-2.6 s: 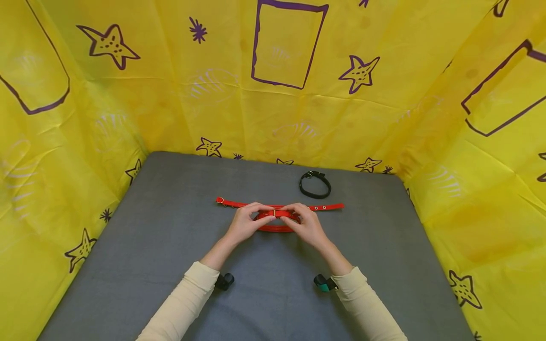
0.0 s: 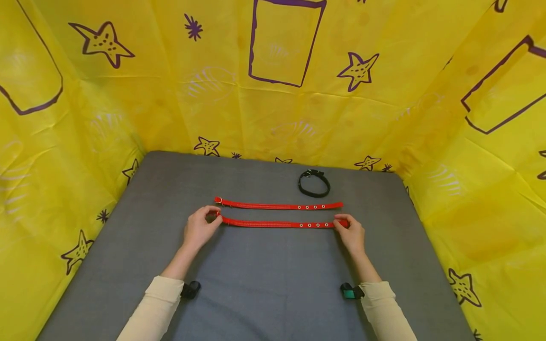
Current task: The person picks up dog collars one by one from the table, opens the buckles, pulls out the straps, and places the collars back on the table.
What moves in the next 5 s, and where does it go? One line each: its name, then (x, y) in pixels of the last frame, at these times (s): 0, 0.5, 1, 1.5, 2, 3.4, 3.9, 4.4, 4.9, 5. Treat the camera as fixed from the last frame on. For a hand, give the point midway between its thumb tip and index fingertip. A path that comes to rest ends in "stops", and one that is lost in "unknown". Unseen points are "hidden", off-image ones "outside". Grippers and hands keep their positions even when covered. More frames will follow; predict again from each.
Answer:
black dog collar: (314, 184) (314, 184) (314, 184) (314, 184) (314, 184) (315, 184) (314, 184) (307, 184) (298, 187) (295, 187)
left hand: (215, 215) (207, 218) (208, 222) (213, 218) (250, 207) (301, 183) (300, 183) (289, 183) (280, 186) (278, 188)
right hand: (333, 220) (334, 223) (334, 224) (334, 221) (330, 205) (327, 185) (323, 186) (318, 187) (308, 190) (305, 192)

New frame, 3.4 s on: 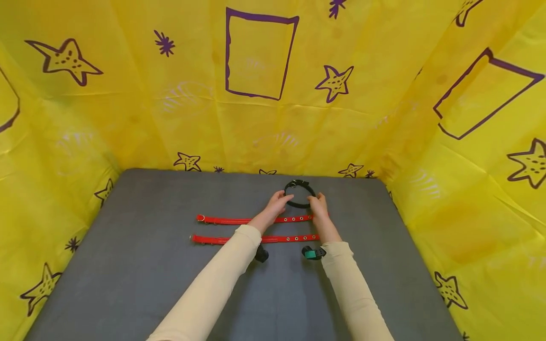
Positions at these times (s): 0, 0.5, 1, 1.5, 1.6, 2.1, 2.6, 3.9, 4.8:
black dog collar: (299, 194) (298, 194) (291, 195) (282, 198) (280, 199) (267, 208) (264, 218) (267, 227) (260, 239)
left hand: (285, 194) (284, 194) (273, 194) (264, 198) (262, 201) (249, 212) (247, 224) (263, 244) (244, 229)
right hand: (311, 194) (308, 195) (302, 197) (292, 201) (290, 203) (278, 211) (275, 219) (266, 222) (264, 233)

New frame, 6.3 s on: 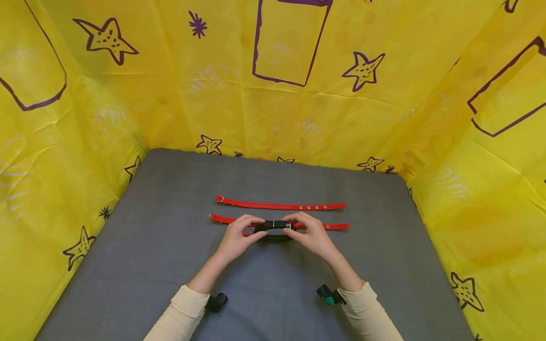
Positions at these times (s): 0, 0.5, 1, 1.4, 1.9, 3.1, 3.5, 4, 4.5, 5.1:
left hand: (263, 230) (267, 232) (272, 233) (274, 232) (272, 233) (267, 231) stops

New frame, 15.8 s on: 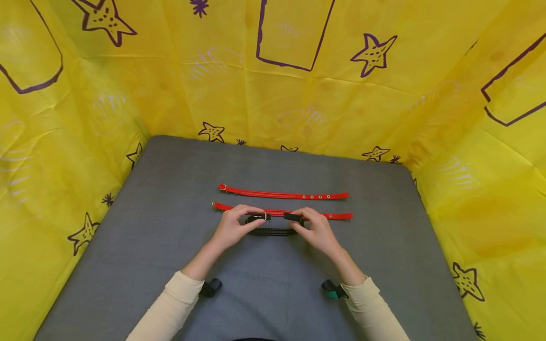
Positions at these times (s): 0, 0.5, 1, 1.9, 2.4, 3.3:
left hand: (260, 219) (248, 216) (236, 216) (222, 222) (217, 225) (218, 233)
right hand: (287, 223) (300, 225) (314, 226) (331, 232) (333, 235) (334, 236)

